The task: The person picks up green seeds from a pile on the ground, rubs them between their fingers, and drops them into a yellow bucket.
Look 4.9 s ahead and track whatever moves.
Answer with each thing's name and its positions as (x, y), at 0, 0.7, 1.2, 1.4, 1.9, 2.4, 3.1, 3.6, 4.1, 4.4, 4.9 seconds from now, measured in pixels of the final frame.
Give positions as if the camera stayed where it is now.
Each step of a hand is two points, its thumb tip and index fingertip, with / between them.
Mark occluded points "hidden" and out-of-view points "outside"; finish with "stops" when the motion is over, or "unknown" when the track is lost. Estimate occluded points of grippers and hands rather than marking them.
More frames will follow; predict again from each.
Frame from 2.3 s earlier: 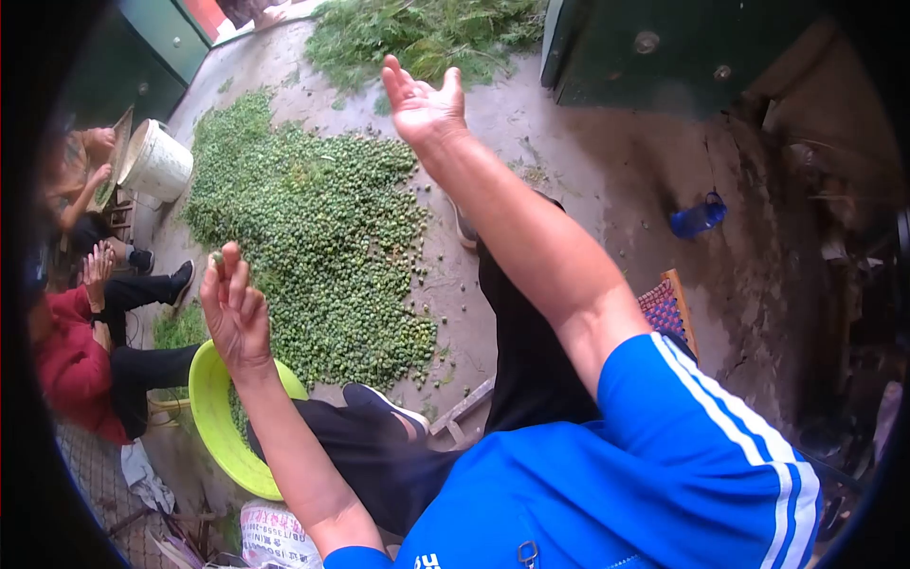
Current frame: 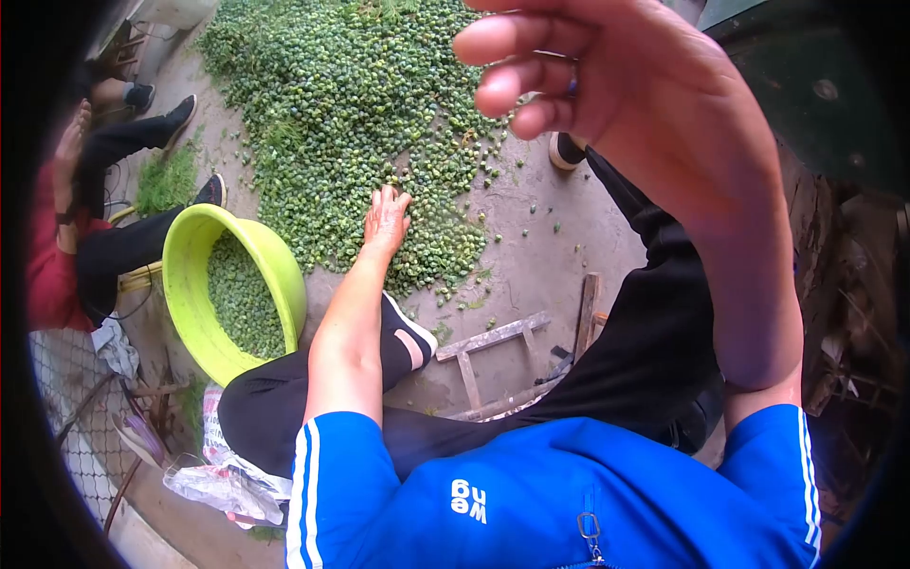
handful of green seeds: hidden (273, 135) (317, 119) (310, 80) (319, 67) (335, 62) (318, 109) (321, 111) (334, 97) (340, 92) (332, 102)
left hand: (406, 223)/(407, 202) (237, 111)/(259, 102) (60, 246)/(139, 54) (63, 200)/(86, 108) (268, 146)/(244, 102) (220, 147)/(204, 102) (274, 163)/(230, 128) (278, 174)/(242, 132) (193, 162)/(194, 118) (70, 268)/(74, 236) (108, 293)/(114, 249)

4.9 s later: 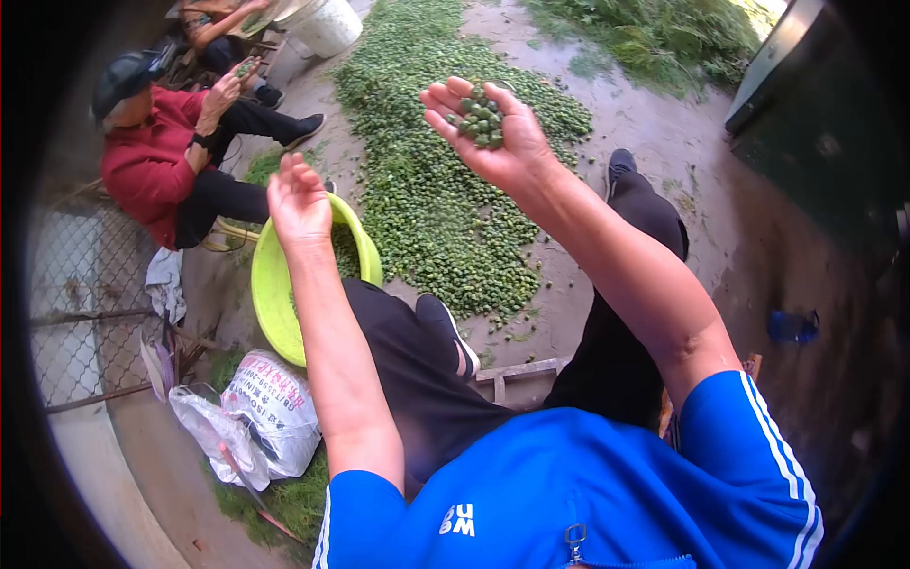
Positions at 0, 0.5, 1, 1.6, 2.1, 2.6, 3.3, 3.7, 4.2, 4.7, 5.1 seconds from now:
handful of green seeds: (479, 119) (482, 124) (474, 137) (474, 142) (468, 136) (467, 137) (475, 121) (471, 121) (467, 115) (477, 121) (468, 134)
left hand: (268, 180)/(289, 158) (495, 153)/(484, 104) (485, 155)/(485, 116) (486, 155)/(490, 129) (448, 129)/(452, 113) (391, 113)/(421, 108) (461, 130)/(458, 124) (381, 120)/(404, 110) (248, 236)/(247, 229) (468, 118)/(468, 88) (473, 133)/(473, 114)
right hand: (487, 86)/(451, 81) (498, 88)/(454, 84) (487, 102)/(443, 102) (488, 104)/(446, 105) (490, 105)/(451, 105) (485, 107)/(456, 107) (488, 96)/(451, 94) (487, 93)/(455, 90) (489, 84)/(438, 77) (488, 91)/(458, 91) (483, 99)/(446, 99)

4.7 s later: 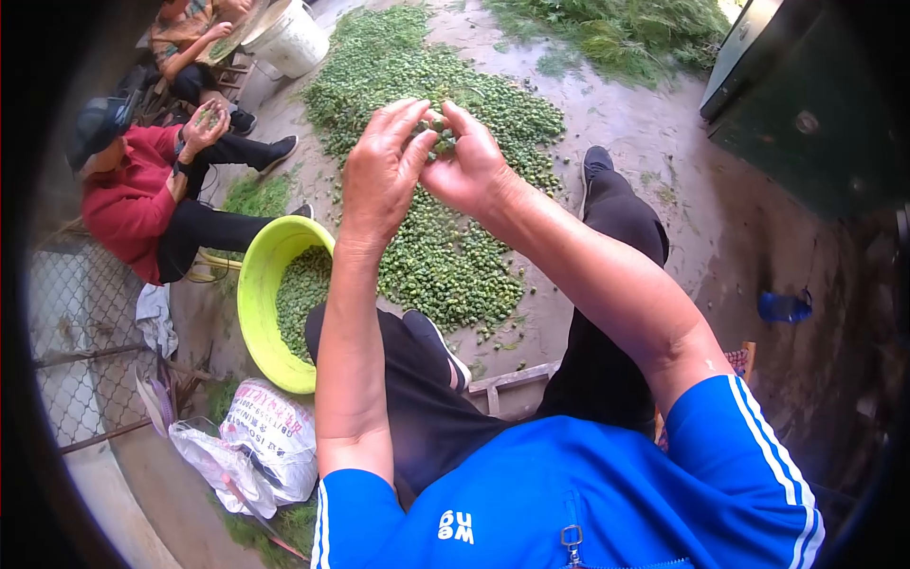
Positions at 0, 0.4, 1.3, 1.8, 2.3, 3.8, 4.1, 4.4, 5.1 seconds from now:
left hand: (427, 137)/(425, 106) (435, 152)/(433, 132) (396, 138)/(393, 133) (385, 131)/(386, 125) (422, 158)/(421, 139) (382, 146)/(379, 133) (244, 224)/(239, 208) (286, 218)/(281, 201) (397, 158)/(396, 144)
right hand: (448, 105)/(417, 109) (444, 114)/(406, 117) (452, 103)/(409, 104) (453, 100)/(407, 100) (451, 105)/(404, 105) (447, 110)/(401, 116) (450, 97)/(397, 104) (451, 98)/(398, 106) (461, 100)/(412, 105)

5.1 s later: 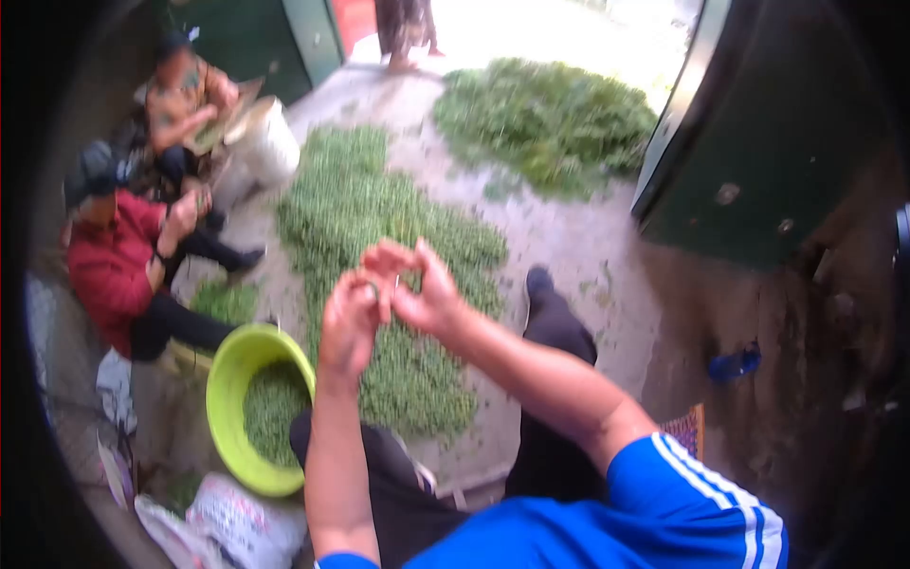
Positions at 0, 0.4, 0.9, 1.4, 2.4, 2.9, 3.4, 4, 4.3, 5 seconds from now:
handful of green seeds: (408, 280) (403, 280) (401, 285) (406, 283) (399, 296) (394, 301) (373, 286) (369, 293) (373, 293) (386, 288)
left hand: (373, 290)/(372, 278) (385, 289)/(385, 277) (385, 290)/(386, 271) (382, 287)/(383, 278) (404, 295)/(401, 288) (408, 296)/(405, 287) (366, 283)/(363, 273) (363, 282)/(359, 275) (364, 285)/(366, 275) (378, 282)/(382, 270)
right hand: (420, 241)/(382, 245) (414, 241)/(368, 247) (415, 244)/(367, 250) (420, 241)/(375, 246) (421, 244)/(375, 251) (424, 243)/(378, 253) (405, 246)/(381, 256) (378, 273)/(376, 276) (382, 279)/(381, 278) (401, 262)/(400, 257)

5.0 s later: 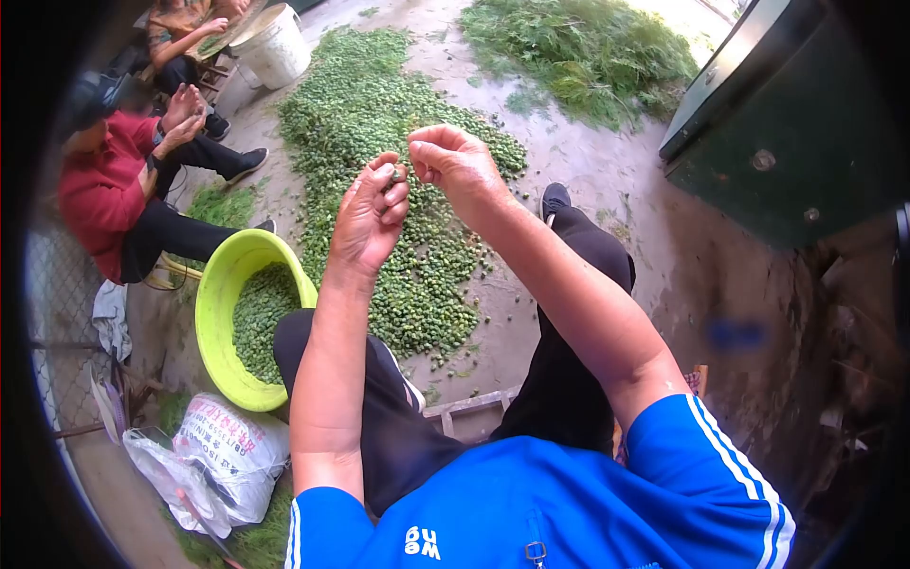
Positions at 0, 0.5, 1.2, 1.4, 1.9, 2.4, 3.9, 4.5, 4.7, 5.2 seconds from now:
handful of green seeds: hidden hidden hidden hidden hidden (411, 302) (420, 164) stops
left hand: (385, 168)/(392, 155) (382, 169)/(394, 160) (222, 255)/(219, 247) (312, 221)/(309, 212) (409, 295)/(399, 280) (419, 308)/(416, 299) (397, 158)/(406, 135) (396, 161)/(396, 143) (418, 177)/(408, 156) (414, 178)/(409, 157)
right hand: (415, 147)/(414, 141) (603, 119)/(587, 110) (526, 116)/(503, 110) (510, 123)/(488, 120) (512, 128)/(487, 129) (507, 127)/(479, 131) (441, 129)/(398, 123) (453, 126)/(403, 119) stops

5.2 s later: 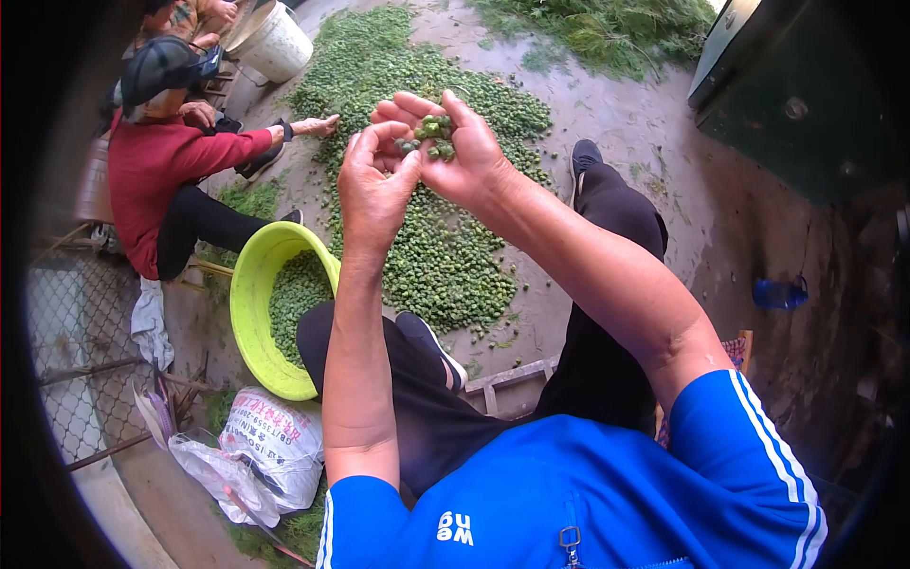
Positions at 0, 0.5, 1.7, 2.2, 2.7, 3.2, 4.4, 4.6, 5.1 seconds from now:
handful of green seeds: (432, 135) (428, 142) (430, 142) (431, 140) (421, 149) (422, 157) (411, 174) (411, 168) (418, 146)
left hand: (420, 154)/(411, 132) (412, 152)/(405, 136) (282, 214)/(265, 187) (352, 128)/(352, 116) (391, 147)/(401, 129) (385, 151)/(387, 128) (359, 148)/(355, 131) (319, 142)/(333, 123) (404, 151)/(398, 134)
right hand: (450, 93)/(395, 98) (443, 100)/(393, 107) (430, 103)/(396, 109) (446, 95)/(391, 103) (433, 108)/(395, 124) (435, 114)/(397, 133) (420, 121)/(363, 139) (424, 111)/(364, 131) (443, 90)/(378, 102)

